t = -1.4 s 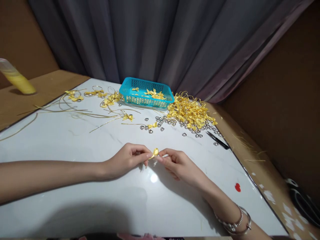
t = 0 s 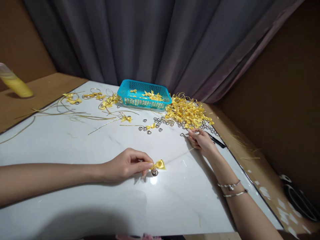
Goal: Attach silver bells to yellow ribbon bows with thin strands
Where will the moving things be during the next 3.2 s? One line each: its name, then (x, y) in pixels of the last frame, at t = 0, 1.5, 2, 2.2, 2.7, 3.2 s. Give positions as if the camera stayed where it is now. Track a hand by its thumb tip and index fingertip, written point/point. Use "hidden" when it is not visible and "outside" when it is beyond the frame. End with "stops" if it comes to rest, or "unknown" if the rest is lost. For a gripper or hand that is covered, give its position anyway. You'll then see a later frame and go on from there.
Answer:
yellow ribbon bow with silver bell and thin strand: (157, 167) (155, 153) (156, 154) (157, 155) (158, 164) (160, 151)
left hand: (154, 166)/(150, 175) (153, 155)/(154, 162) (153, 154)/(152, 161) (153, 155)/(152, 162) (154, 163)/(152, 171) (152, 150)/(155, 148)
right hand: (186, 129)/(193, 131) (154, 154)/(155, 167) (156, 160)/(153, 153) (154, 163)/(158, 171) (160, 171)/(161, 176) (158, 151)/(165, 162)

